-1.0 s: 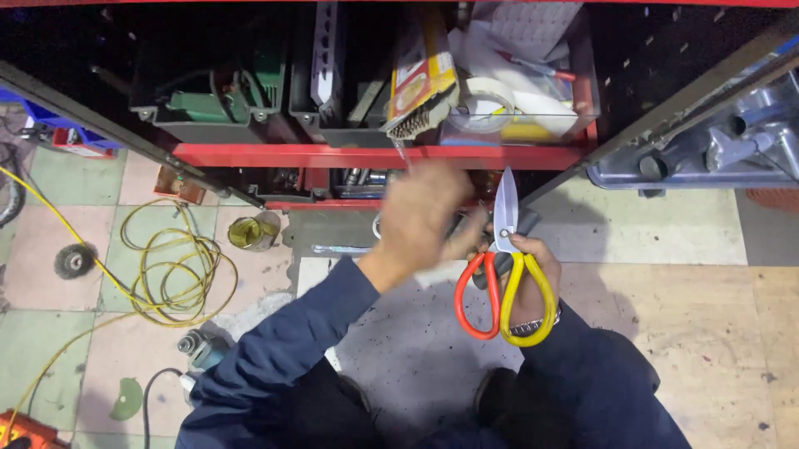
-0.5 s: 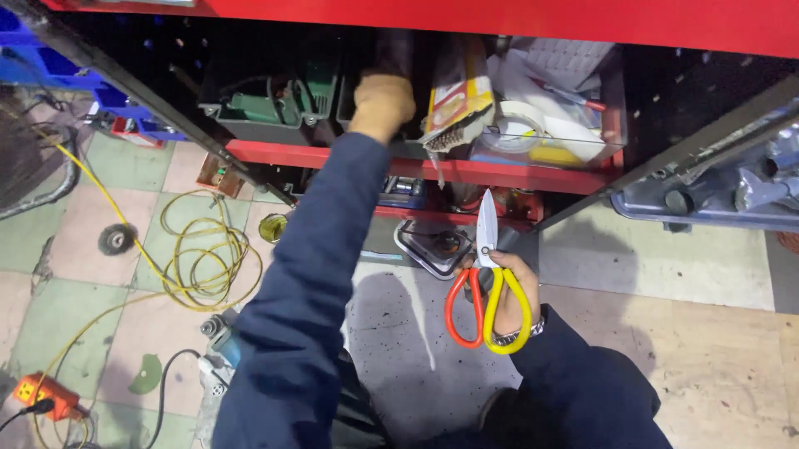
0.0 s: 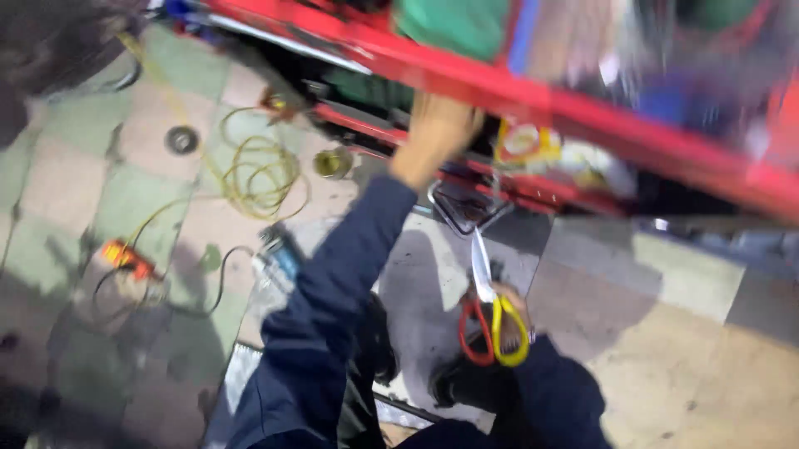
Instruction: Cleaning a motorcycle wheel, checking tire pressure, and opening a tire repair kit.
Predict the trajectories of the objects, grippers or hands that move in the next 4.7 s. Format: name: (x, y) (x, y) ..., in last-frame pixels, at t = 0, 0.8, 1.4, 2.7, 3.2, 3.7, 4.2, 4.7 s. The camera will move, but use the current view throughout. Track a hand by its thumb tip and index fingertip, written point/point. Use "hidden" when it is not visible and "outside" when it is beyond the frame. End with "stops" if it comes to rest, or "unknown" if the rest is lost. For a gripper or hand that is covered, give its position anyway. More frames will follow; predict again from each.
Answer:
scissors with red and yellow handles: (488, 303) outside outside outside outside outside outside outside
white and blue tire repair kit box: (300, 133) outside outside outside outside outside outside outside
black T-handle tire repair tools: (492, 281) outside outside hidden hidden outside outside outside
left hand: (490, 99)/(488, 80) outside outside outside outside outside outside outside
right hand: (489, 278)/(470, 283) outside outside outside outside outside outside outside

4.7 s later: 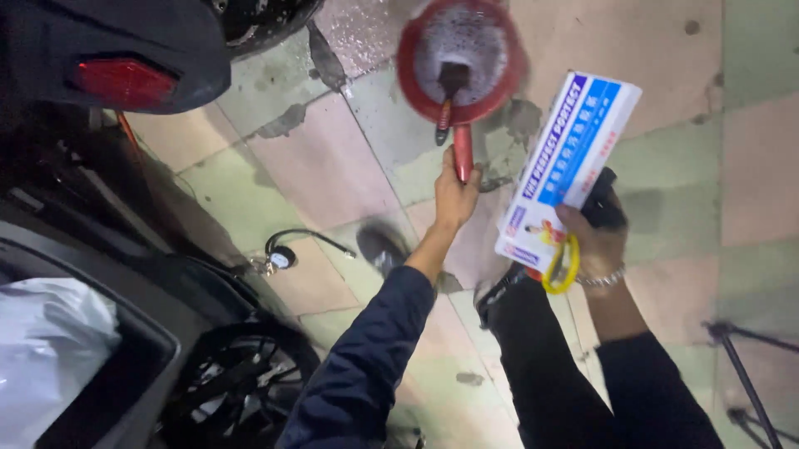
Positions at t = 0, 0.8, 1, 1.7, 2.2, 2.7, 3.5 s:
scissors with red and yellow handles: (558, 264) (493, 338) (386, 344) (407, 219) (388, 236) stops
white and blue tire repair kit box: (566, 171) (491, 227) (364, 235) (360, 185) (402, 230) (375, 242) (425, 243)
black T-handle tire repair tools: (602, 200) (525, 255) (391, 256) (416, 189) (399, 202) stops
red scoop with brush: (458, 62) (534, 12) stops
left hand: (477, 167)/(455, 147) (429, 180)/(429, 140) (362, 304)/(378, 247) (350, 207)/(370, 202) (353, 232)/(366, 230) (349, 250)/(358, 255) (369, 242)/(365, 239)
right hand: (554, 209)/(579, 183) (500, 260)/(509, 231) (372, 268)/(395, 230) (436, 213)/(426, 171) (416, 229)/(407, 208) (395, 271)/(388, 210) (417, 249)/(392, 218)

